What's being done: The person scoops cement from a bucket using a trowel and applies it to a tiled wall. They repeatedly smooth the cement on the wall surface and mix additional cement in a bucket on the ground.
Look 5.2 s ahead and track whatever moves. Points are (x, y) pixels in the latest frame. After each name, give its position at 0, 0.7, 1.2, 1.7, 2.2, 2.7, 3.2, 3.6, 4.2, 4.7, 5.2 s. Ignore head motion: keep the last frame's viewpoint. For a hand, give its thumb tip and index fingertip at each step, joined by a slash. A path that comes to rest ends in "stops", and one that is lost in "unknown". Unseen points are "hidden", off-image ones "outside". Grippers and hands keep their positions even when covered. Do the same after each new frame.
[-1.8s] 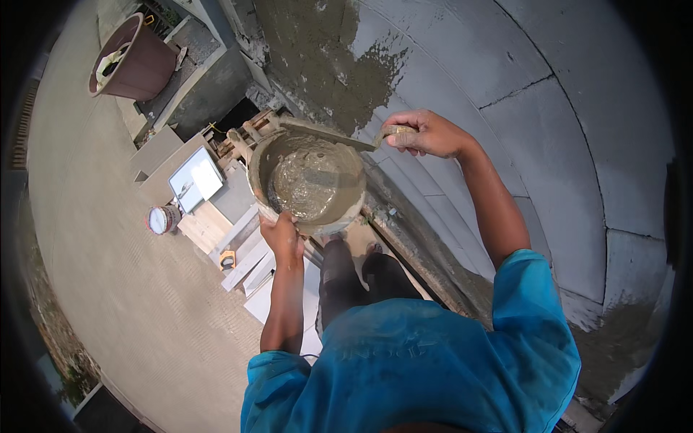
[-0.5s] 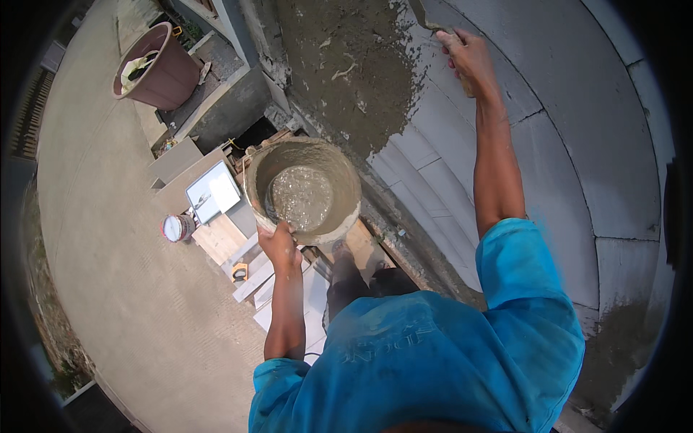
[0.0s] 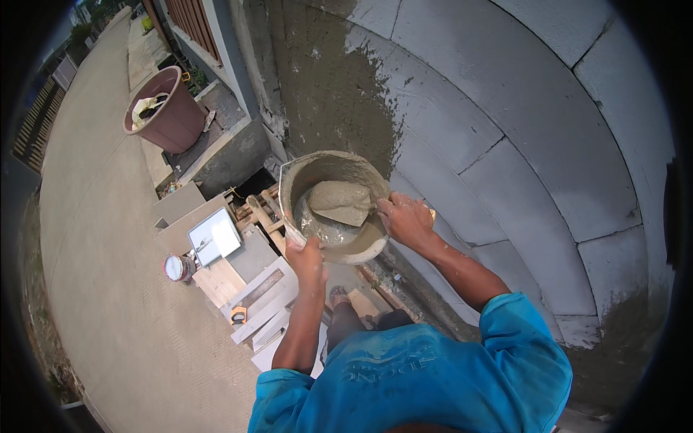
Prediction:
cement-coated orange bucket: (335, 207) (325, 233) (339, 224) (345, 248) (349, 233) (334, 241) (346, 209) (310, 224) (326, 217) (314, 203) (311, 224)
metal trowel with wooden handle: (363, 206) (396, 140) (378, 220) (420, 162) (390, 217) (491, 94) (380, 220) (339, 166) (380, 187) (346, 161) (477, 70)
left hand: (316, 238)/(297, 218) (308, 265)/(290, 243) (322, 258)/(305, 239) (325, 276)/(308, 256) (330, 267)/(310, 248) (314, 272)/(296, 251) (331, 246)/(308, 225) (297, 260)/(273, 241) (308, 253)/(288, 231) (298, 242)/(280, 222) (290, 255)/(271, 234)
right hand: (380, 218)/(383, 203) (430, 159)/(433, 143) (405, 231)/(409, 216) (457, 180)/(458, 158) (416, 230)/(419, 213) (500, 114)/(503, 107) (402, 228)/(401, 213) (386, 169)/(390, 149) (417, 199)/(417, 179) (391, 171)/(390, 145) (503, 101)/(504, 89)

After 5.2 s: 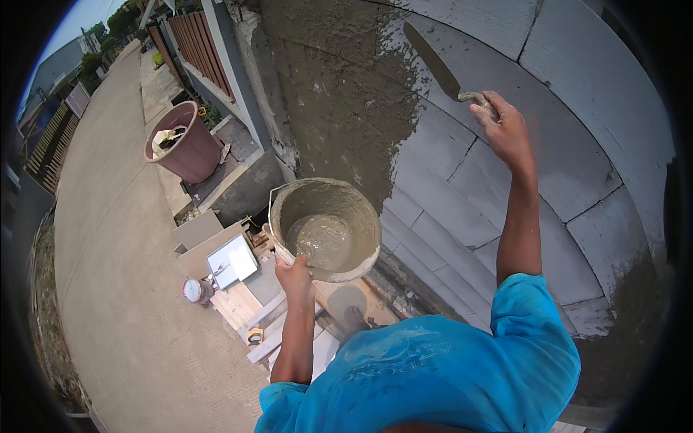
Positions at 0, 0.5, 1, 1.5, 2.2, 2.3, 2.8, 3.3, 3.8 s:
cement-coated orange bucket: (324, 229) (344, 202) (328, 224) (367, 219) (378, 273) (401, 269) (383, 265) (385, 267) (406, 276)
metal trowel with wooden handle: (448, 84) (375, 191) (460, 14) (391, 231) (478, 147) (439, 268) (430, 220) (501, 149) (425, 267)
left hand: (305, 257)/(289, 240) (326, 237)/(309, 218) (310, 254)/(294, 237) (355, 252)/(333, 231) (367, 306)/(340, 285) (388, 301)/(361, 280) (371, 301)/(348, 288) (371, 305)/(345, 283) (408, 313)/(379, 301)
right hand: (472, 105)/(475, 97) (396, 202)/(394, 186) (448, 15)/(447, 23) (409, 238)/(408, 226) (504, 167)/(500, 156) (464, 263)/(460, 249) (467, 218)/(464, 197) (525, 176)/(523, 160) (445, 274)/(443, 264)

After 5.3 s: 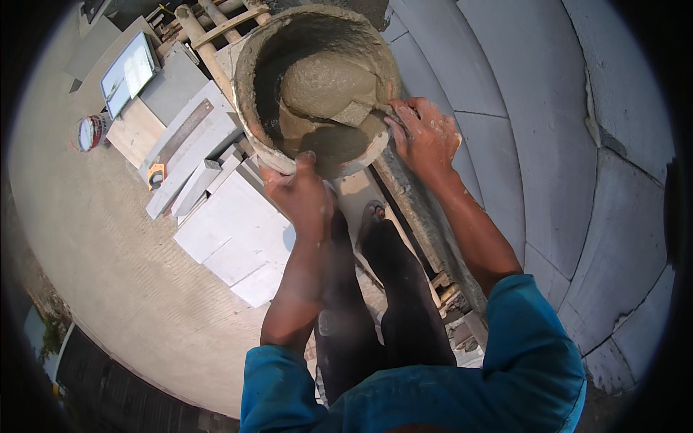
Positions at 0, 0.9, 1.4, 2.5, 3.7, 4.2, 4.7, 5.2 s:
cement-coated orange bucket: (316, 92) (346, 104) (286, 123) (262, 103) (285, 20) (251, 151) hidden (188, 377)
metal trowel with wooden handle: (363, 102) (386, 126) (381, 117) (448, 131) hidden hidden (655, 161) hidden
left hand: (308, 152)/(276, 135) (345, 195)/(305, 169) (270, 189)/(239, 167) (240, 237)/(192, 191) (216, 313)/(125, 204) (221, 352)/(116, 240) unknown
right hand: (390, 125)/(393, 106) (416, 143)/(416, 121) (445, 130)/(434, 93) (532, 198)/(543, 130) unknown

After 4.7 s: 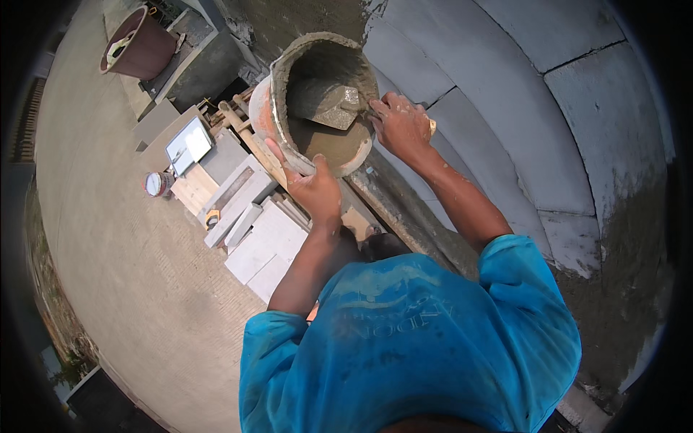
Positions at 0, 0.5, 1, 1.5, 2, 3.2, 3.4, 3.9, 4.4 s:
cement-coated orange bucket: (315, 105) (288, 137) (322, 112) (323, 94) (285, 124) (315, 128) (282, 156) (314, 151) (366, 158)
metal trowel with wooden handle: (352, 106) (336, 66) (360, 145) (363, 96) outside (366, 110) (323, 57) (402, 63) (388, 107)
left hand: (317, 155)/(274, 139) (277, 171)/(255, 162) (326, 163)/(278, 143) (320, 143)/(292, 132) (277, 166)/(257, 154) (303, 174)/(278, 162) (276, 202)/(250, 189) (294, 190)/(270, 173) (341, 186)/(325, 158)
right hand: (371, 120)/(372, 104) (367, 61)/(367, 67) (385, 145)/(386, 129) (386, 111)/(388, 96) outside (406, 118)/(404, 95) (393, 47)/(374, 31) (446, 105)/(448, 83) (425, 130)/(408, 113)

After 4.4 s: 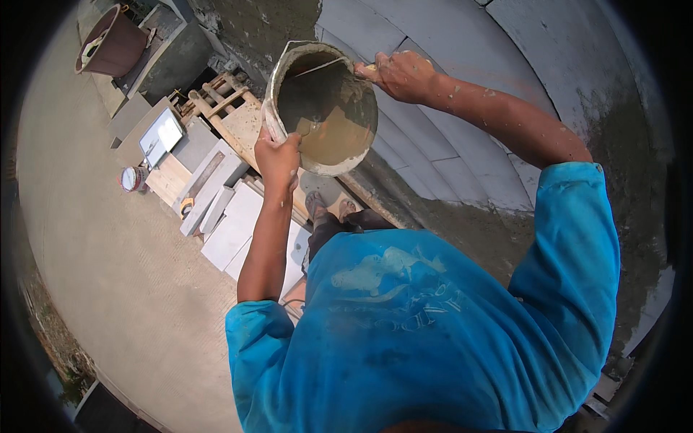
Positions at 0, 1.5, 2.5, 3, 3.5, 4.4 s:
cement-coated orange bucket: (321, 108) (303, 88) (246, 93) (239, 107) (284, 69) (257, 145)
metal trowel with wooden handle: (341, 62) (352, 79) (254, 3) outside (320, 83) (281, 106)
left hand: (298, 137)/(281, 112) (300, 138)/(270, 120) (244, 141)/(218, 132) (233, 156)/(207, 145) (294, 133)/(240, 123) (258, 169)/(243, 167)
right hand: (379, 80)/(361, 66) (384, 103)/(383, 80) (327, 1)/outside outside (338, 91)/(338, 73) (304, 114)/(301, 103)

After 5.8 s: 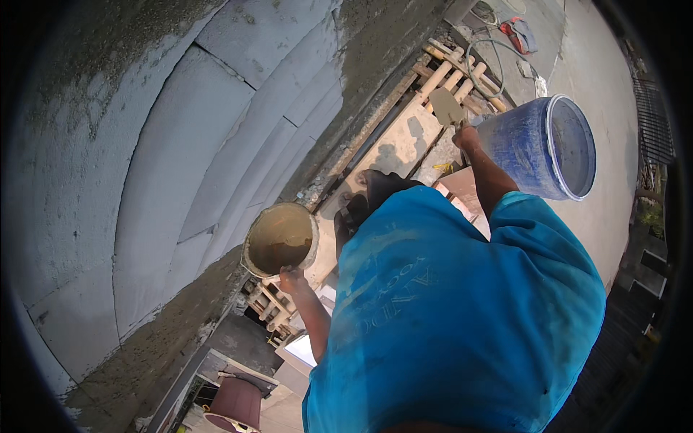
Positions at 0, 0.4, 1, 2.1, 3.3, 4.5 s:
cement-coated orange bucket: (280, 240) (333, 167) (413, 61) (505, 4) (505, 31) (485, 36)
metal trowel with wooden handle: (450, 115) (474, 214) (500, 138) (557, 73) (508, 9) (481, 15)
left hand: (284, 266)/(283, 263) (313, 188)/(310, 182) (392, 68)/(383, 61) outside (514, 40)/(509, 39) (496, 40)/(489, 42)
right hand: (457, 137)/(461, 126) (470, 230)/(477, 224) (495, 152)/(500, 154) (554, 74)/(557, 85) (518, 16)/(517, 15) (488, 16)/(484, 17)

